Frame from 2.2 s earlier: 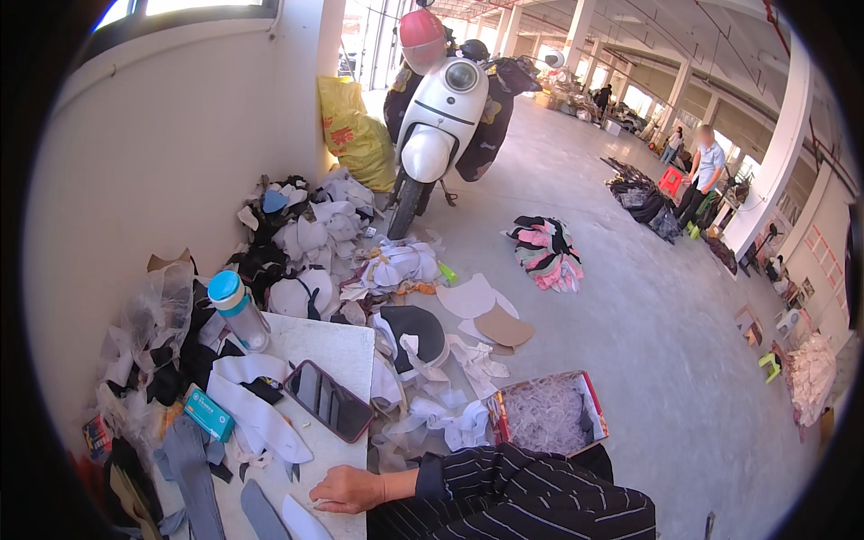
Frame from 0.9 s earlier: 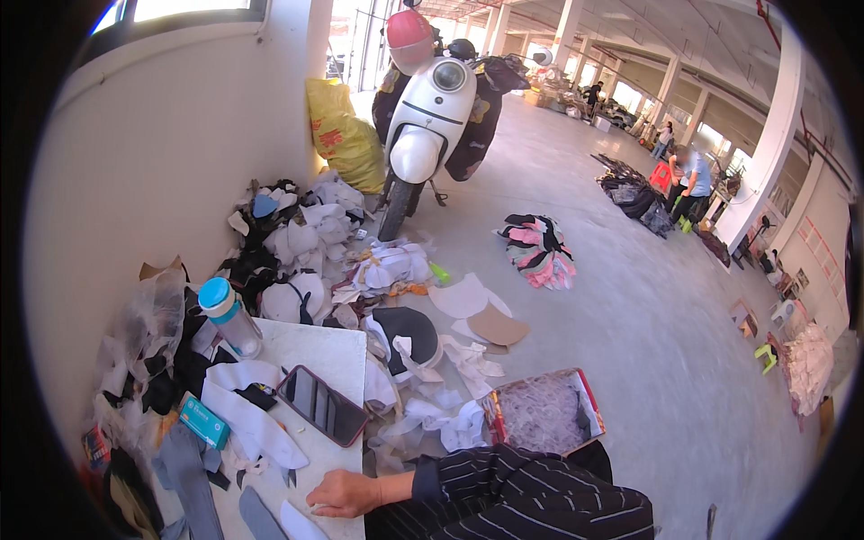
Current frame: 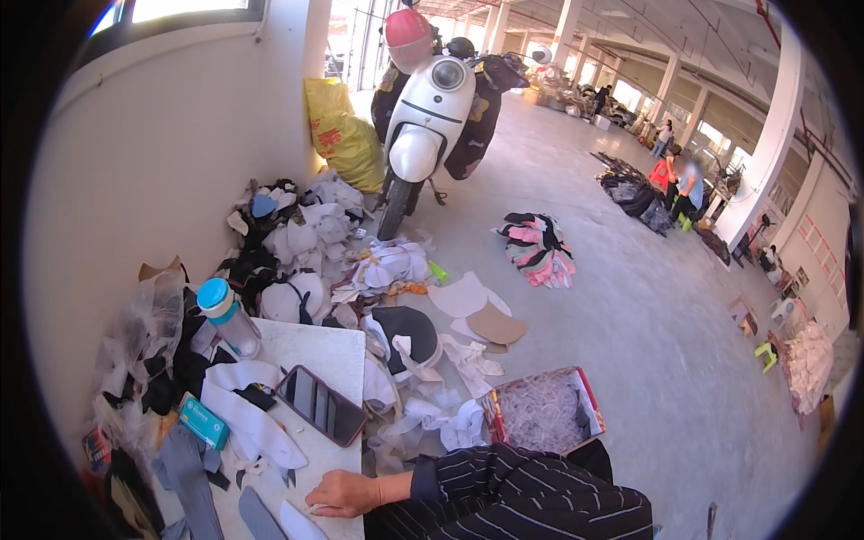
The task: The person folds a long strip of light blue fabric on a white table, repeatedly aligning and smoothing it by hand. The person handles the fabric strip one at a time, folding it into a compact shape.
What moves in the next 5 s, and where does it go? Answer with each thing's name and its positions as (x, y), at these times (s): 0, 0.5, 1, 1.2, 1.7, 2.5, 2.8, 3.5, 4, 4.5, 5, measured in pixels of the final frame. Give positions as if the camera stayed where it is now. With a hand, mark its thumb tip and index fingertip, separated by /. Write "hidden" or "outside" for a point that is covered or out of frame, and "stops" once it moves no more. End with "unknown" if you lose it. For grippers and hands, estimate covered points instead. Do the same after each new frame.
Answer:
thin white curved interfacing strip: (302, 525) (302, 525) (302, 525) (302, 525) (302, 525) (302, 525) (302, 525) (302, 525) (302, 525) outside outside

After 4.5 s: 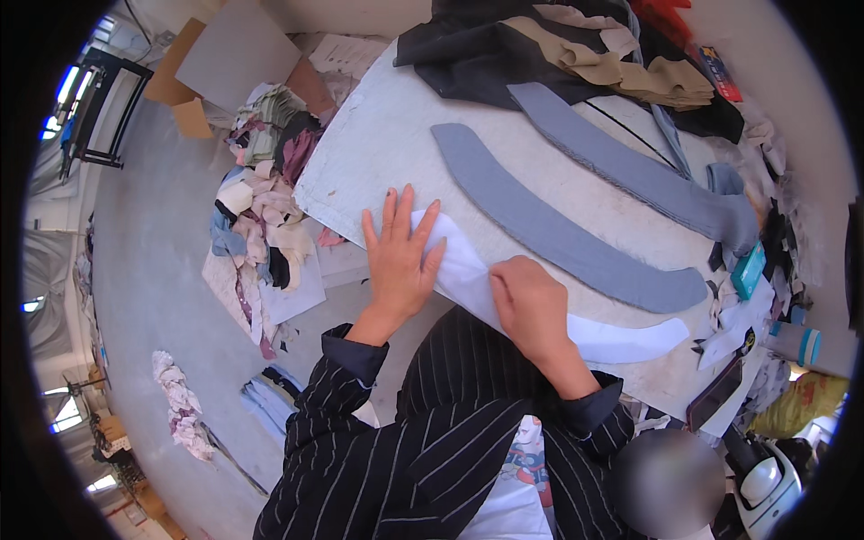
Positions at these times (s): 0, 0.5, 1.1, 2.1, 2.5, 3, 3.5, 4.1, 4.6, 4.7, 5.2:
thin white curved interfacing strip: (483, 292) (528, 307) (531, 303) (608, 337) (574, 321) (537, 261) (545, 302) (559, 241) (560, 236) (569, 238) (569, 249)
left hand: (440, 242)/(434, 203) (472, 301)/(490, 283) (460, 240)/(487, 234) (600, 355)/(615, 298) (541, 239)/(546, 227) (442, 156)/(442, 161) (433, 167)/(433, 173) (442, 144)/(434, 149) (444, 143)/(431, 123) (469, 146)/(462, 108) (494, 191)/(489, 132)
right hand: (496, 281)/(498, 278) (562, 283)/(564, 272) (571, 335)/(570, 318) (623, 348)/(631, 302) (613, 360)/(625, 301) (603, 334)/(608, 288) (643, 379)/(649, 357) (651, 320)/(652, 302) (647, 308)/(651, 286) (648, 308)/(652, 286) (651, 316)/(659, 284)

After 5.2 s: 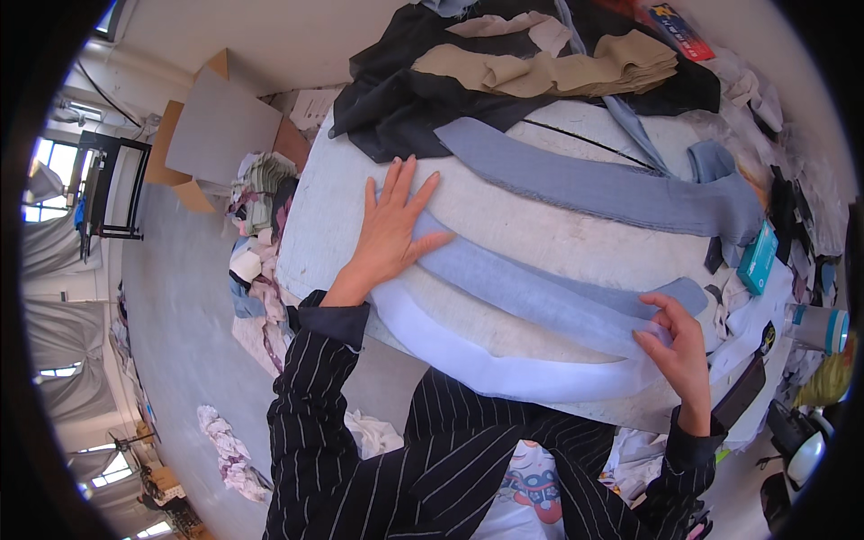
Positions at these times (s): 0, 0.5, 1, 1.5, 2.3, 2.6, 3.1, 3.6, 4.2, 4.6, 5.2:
thin white curved interfacing strip: (524, 293) (531, 294) (542, 301) (547, 302) (548, 299) (533, 287) (537, 290) (681, 304) stops
light blue curved fabric strip: (591, 184) (591, 184) (591, 184) (591, 184) (591, 184) (591, 184) (591, 184) (624, 194) (620, 194) (572, 189) (525, 309)
left hand: (450, 240)/(435, 179) (496, 278)/(501, 217) (538, 302)/(562, 241) (542, 326)/(565, 259) (541, 323)/(568, 255) (519, 314)/(544, 241) (482, 279)/(491, 221) (439, 220)/(444, 189) (464, 161)/(495, 175) (464, 126)/(483, 115) (389, 219)/(389, 224)
right hand: (639, 339)/(645, 302) (638, 330)/(649, 289) (634, 319)/(649, 277) (669, 319)/(687, 281) (694, 298)/(699, 284) (663, 306)/(663, 298) (664, 293)/(667, 295) (494, 157)/(505, 147) (502, 145)/(501, 137) (595, 220)/(596, 159) (583, 366)/(598, 335)

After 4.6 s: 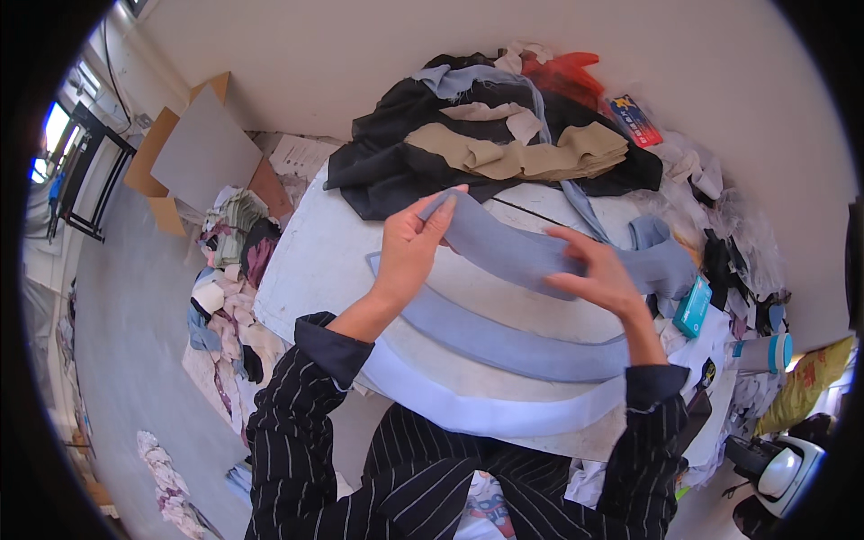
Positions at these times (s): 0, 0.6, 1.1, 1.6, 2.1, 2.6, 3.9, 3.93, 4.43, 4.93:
light blue curved fabric strip: (529, 258) (483, 360) (486, 348) (485, 347) (495, 356) (491, 356) (523, 363) (523, 364) (519, 358) (491, 334)
left hand: (453, 201)/(467, 193) (371, 272)/(368, 276) (378, 262)/(373, 264) (402, 277)/(408, 245) (473, 327)/(486, 290) (466, 324)/(481, 289) (529, 375)/(551, 327) (528, 375)/(552, 327) (528, 371)/(552, 324) (367, 343)/(364, 312)
right hand: (548, 283)/(551, 234) (537, 404)/(549, 379) (542, 381)/(553, 358) (542, 372)/(550, 348) (548, 368)/(553, 343) (558, 359)/(568, 333) (631, 353)/(647, 326) (632, 353)/(648, 327) (628, 356)/(635, 346) (609, 417)/(614, 406)

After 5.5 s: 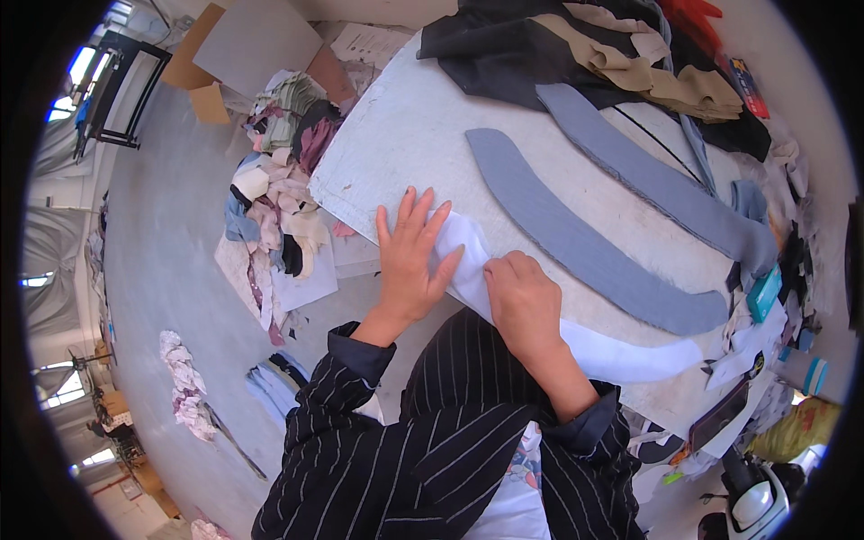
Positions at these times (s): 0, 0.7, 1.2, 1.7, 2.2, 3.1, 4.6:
thin white curved interfacing strip: (479, 289) (496, 300) (545, 317) (559, 258) (560, 258) (576, 278) (558, 264)
left hand: (447, 244)/(443, 205) (491, 288)/(499, 273) (467, 220)/(487, 211) (475, 158)/(468, 165) (472, 146)/(459, 146) (599, 262)/(623, 219) (624, 322)/(659, 289)
right hand: (494, 283)/(496, 277) (524, 320)/(526, 297) (644, 383)/(653, 332) (659, 351)/(666, 313) (668, 326)/(674, 291) (659, 312)/(674, 271) (716, 298)/(713, 291)

